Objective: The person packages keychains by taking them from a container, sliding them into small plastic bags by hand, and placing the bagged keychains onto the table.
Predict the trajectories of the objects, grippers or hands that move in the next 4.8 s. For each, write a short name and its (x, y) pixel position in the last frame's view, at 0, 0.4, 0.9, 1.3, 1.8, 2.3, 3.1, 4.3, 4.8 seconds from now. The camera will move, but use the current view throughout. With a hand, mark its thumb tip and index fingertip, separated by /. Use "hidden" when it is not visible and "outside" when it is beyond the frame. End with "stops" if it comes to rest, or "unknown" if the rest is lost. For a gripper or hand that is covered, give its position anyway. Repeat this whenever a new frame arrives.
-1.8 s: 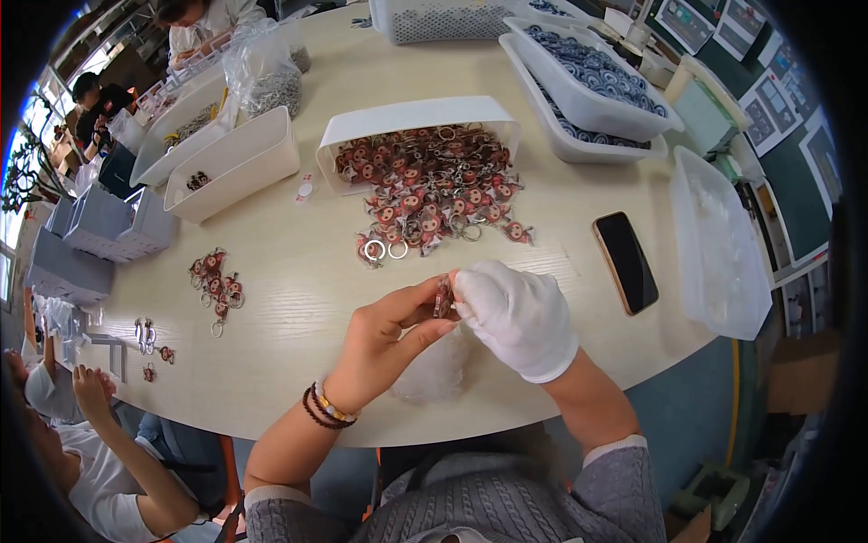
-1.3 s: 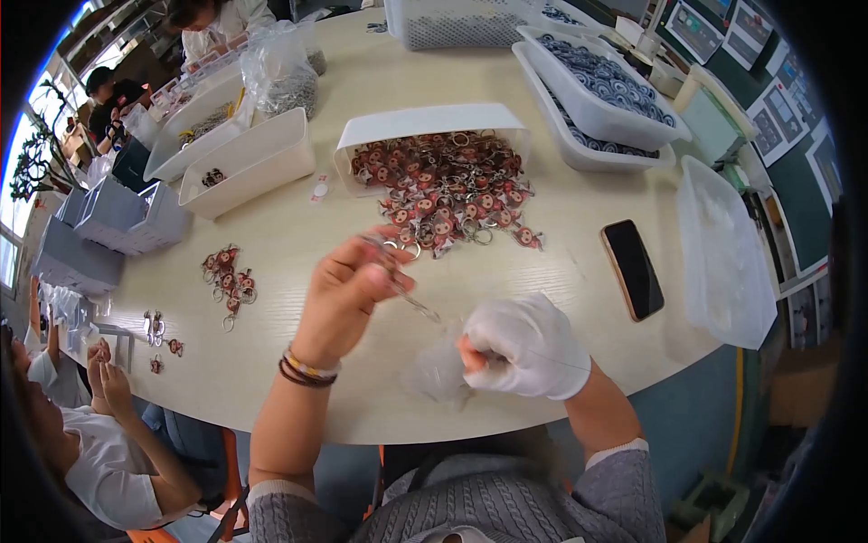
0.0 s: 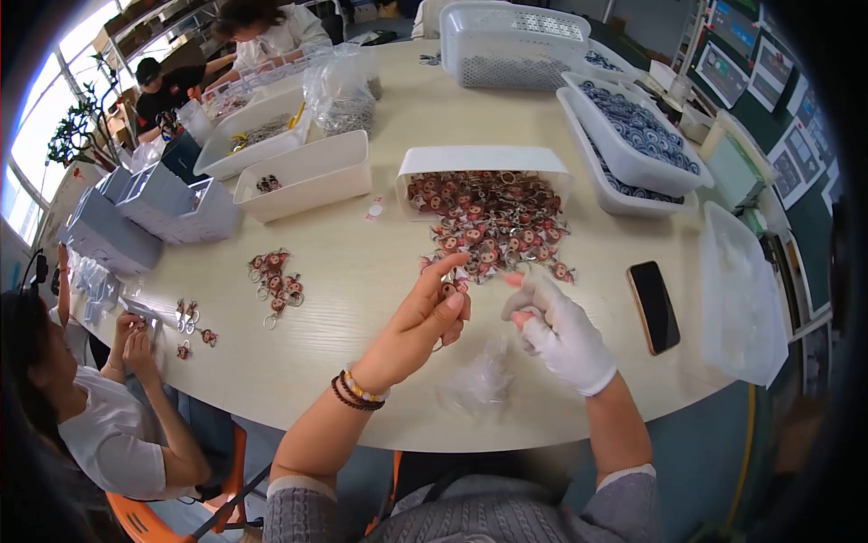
red cartoon charm keychain: (452, 288) (489, 309) (502, 315) (495, 316) (489, 307) (500, 326) (495, 331) (487, 329) (394, 264)
left hand: (458, 297)/(463, 257) (483, 325)/(486, 287) (489, 328)/(495, 290) (482, 328)/(488, 292) (482, 324)/(489, 286) (502, 350)/(503, 293) (498, 360)/(506, 295) (494, 354)/(505, 297) (396, 281)/(400, 216)
right hand: (516, 326)/(507, 304) (518, 299)/(523, 298) (515, 300)/(524, 305) (509, 308)/(515, 310) (518, 314)/(517, 294) (513, 327)/(518, 313) (505, 327)/(514, 312) (504, 333)/(510, 320) (503, 435)/(504, 419)

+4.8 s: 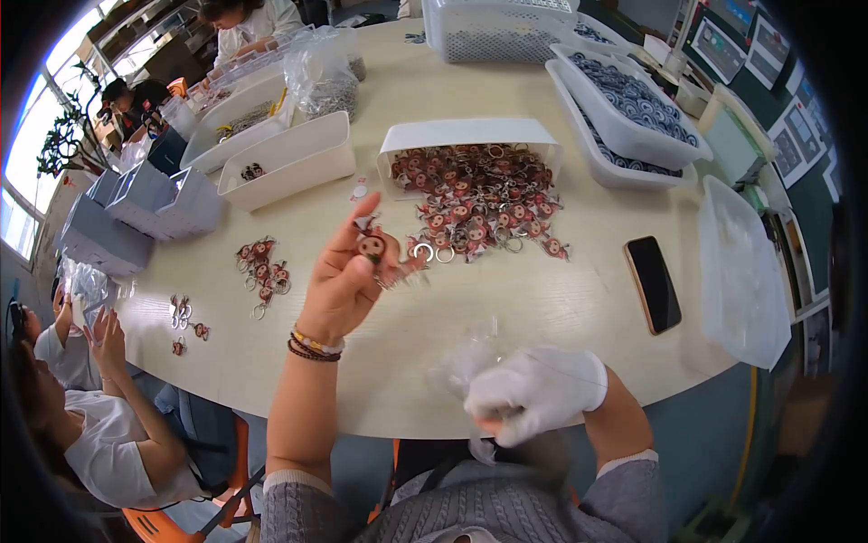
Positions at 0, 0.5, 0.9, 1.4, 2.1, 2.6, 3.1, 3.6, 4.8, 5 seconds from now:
red cartoon charm keychain: (370, 246) (418, 300) (417, 313) hidden hidden hidden hidden hidden hidden hidden
red cartoon charm keychain: (416, 248) (416, 248) (416, 248) (416, 248) (400, 260) (445, 274) (475, 290) (474, 296) (465, 278) (450, 272)
small thin metal blade: hidden hidden hidden hidden hidden hidden (512, 280) (509, 289) (516, 303) (517, 306)
left hand: (371, 264)/(376, 194) (416, 330)/(430, 278) (419, 351)/(440, 315) (305, 241)/(289, 221) (399, 241)/(406, 227) (452, 286)/(451, 254) (467, 308)/(470, 281) (467, 307)/(476, 284) (461, 300)/(462, 252) (446, 296)/(450, 240)
right hand: (492, 424)/(493, 407) (497, 321)/(489, 290) (496, 317)/(504, 313) (503, 300)/(495, 273) (505, 296)/(500, 286) (488, 290)/(486, 289) (500, 288)/(504, 285) (504, 301)/(500, 296) (493, 333)/(501, 320) (491, 316)/(497, 301)

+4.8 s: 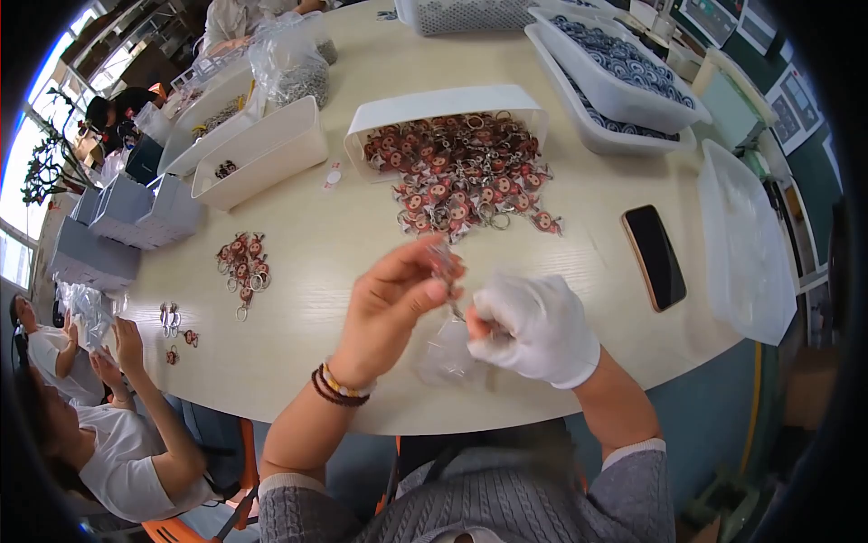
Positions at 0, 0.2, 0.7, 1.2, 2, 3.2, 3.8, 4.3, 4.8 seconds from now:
red cartoon charm keychain: (442, 265) (418, 261) (447, 300) (330, 228) (442, 273) (445, 270) (456, 287) (393, 254) (451, 295)
small thin metal blade: (499, 292) (500, 295) hidden hidden hidden (517, 251) hidden hidden hidden
left hand: (437, 291)/(436, 236) (417, 289)/(419, 225) (448, 320)/(463, 260) (336, 236)/(338, 189) (439, 292)/(442, 252) (438, 289)/(440, 253) (454, 311)/(453, 260) (388, 268)/(396, 209) (448, 318)/(464, 260)
right hand: (476, 326)/(483, 311) (471, 308)/(477, 291) (475, 294)/(483, 292) (466, 336)/(474, 324) (476, 272)/(476, 269) (507, 266)/(500, 247) (478, 280)/(475, 262) (463, 301)/(469, 290) (466, 293)/(461, 272)

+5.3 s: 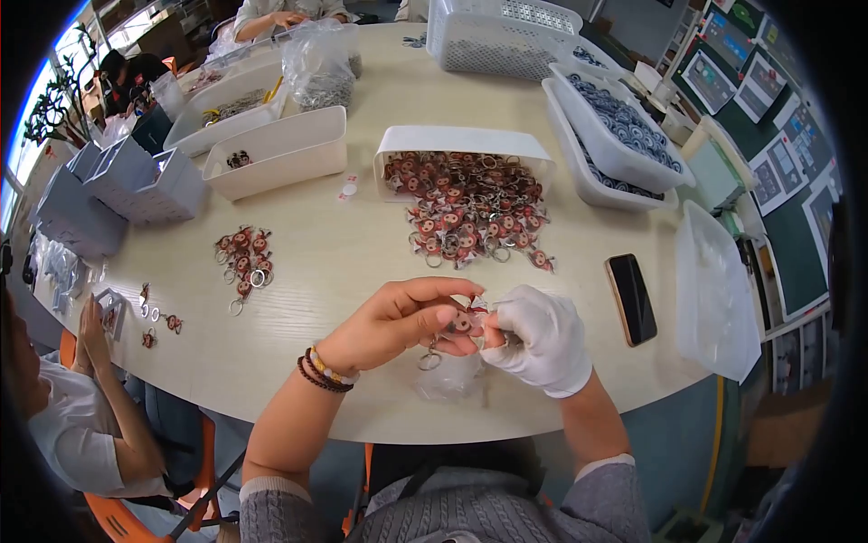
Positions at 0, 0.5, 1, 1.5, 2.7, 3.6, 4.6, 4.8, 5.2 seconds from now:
red cartoon charm keychain: (464, 322) (449, 312) (264, 214) (282, 228) stops
red cartoon charm keychain: hidden hidden hidden hidden (471, 310) (467, 305) (462, 290) (467, 299) (473, 311)
small thin metal blade: hidden (506, 357) hidden hidden (509, 297) (506, 297) hidden hidden hidden
left hand: (450, 313)/(473, 285) (443, 323)/(464, 287) (278, 218)/(267, 195) (453, 219)/(433, 219) (459, 322)/(465, 304) (463, 320)/(464, 303) (454, 316)/(456, 292) (463, 326)/(461, 290) (470, 332)/(474, 283)
right hand: (480, 332)/(499, 325) (483, 368)/(494, 357) (459, 383)/(468, 368) (475, 345)/(472, 326) (495, 305)/(498, 299) (496, 306)/(496, 302) (485, 302)/(484, 282) (481, 307)/(480, 283) (478, 309)/(484, 300)

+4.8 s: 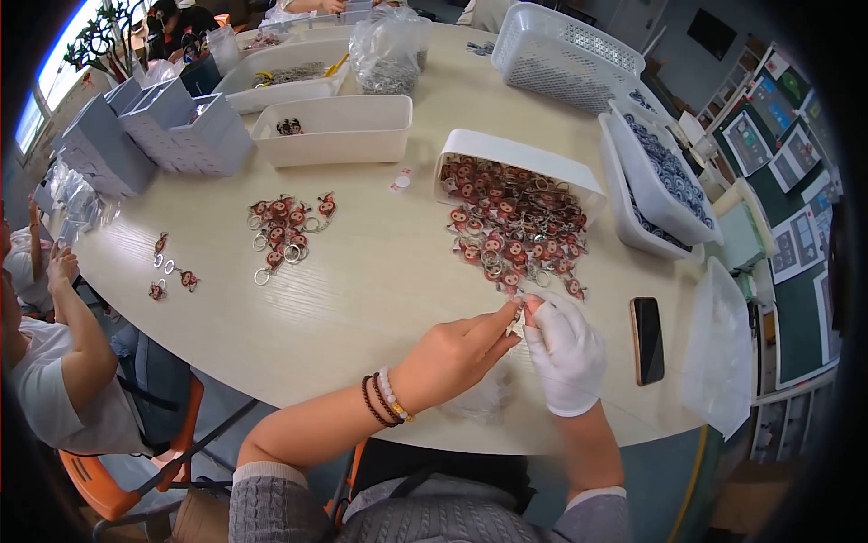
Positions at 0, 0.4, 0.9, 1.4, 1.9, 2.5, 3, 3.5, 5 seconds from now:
red cartoon charm keychain: (518, 314) (522, 324) (497, 293) (443, 255) (471, 289) (493, 327) (490, 327) (494, 319) (450, 272)
small thin metal blade: hidden hidden hidden hidden (556, 317) (554, 323) (532, 326) hidden hidden
left hand: (507, 339)/(515, 304) (516, 346)/(526, 299) (494, 314)/(512, 283) (457, 264)/(451, 227) (489, 305)/(501, 289) (500, 336)/(520, 301) (496, 335)/(512, 306) (499, 321)/(512, 286) (464, 281)/(481, 258)
right hand: (527, 324)/(535, 301) (525, 325)/(535, 317) (497, 362)/(508, 351) (461, 387)/(469, 377) (540, 323)/(540, 308) (534, 322)/(534, 320) (525, 324)/(528, 321) (537, 330)/(541, 303) (499, 387)/(511, 372)

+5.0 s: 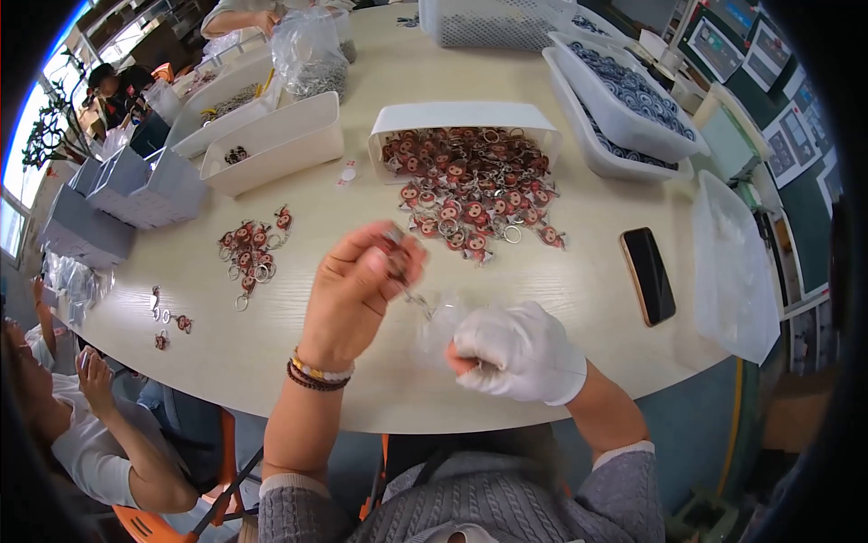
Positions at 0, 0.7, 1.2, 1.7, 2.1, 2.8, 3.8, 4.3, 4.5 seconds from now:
red cartoon charm keychain: (397, 254) (281, 219) stops
red cartoon charm keychain: hidden hidden (412, 197) (474, 272) (484, 281) (481, 286) (504, 289) (508, 280) (507, 281)
small thin metal blade: hidden hidden (508, 304) hidden hidden (522, 274) hidden hidden hidden
left hand: (386, 265)/(403, 235) (355, 214)/(347, 203) (412, 205)/(403, 199) (468, 284)/(468, 265) (483, 296)/(482, 271) (479, 297)/(479, 276) (499, 315)/(500, 257) (494, 312)/(505, 251) (500, 316)/(509, 258)
right hand: (454, 368)/(463, 350) (470, 355)/(463, 332) (498, 312)/(491, 294) (520, 260)/(519, 256) (516, 268)/(526, 275) (509, 281)/(513, 275) (502, 294)/(510, 286) (508, 289)/(519, 276) (507, 290)/(516, 278)

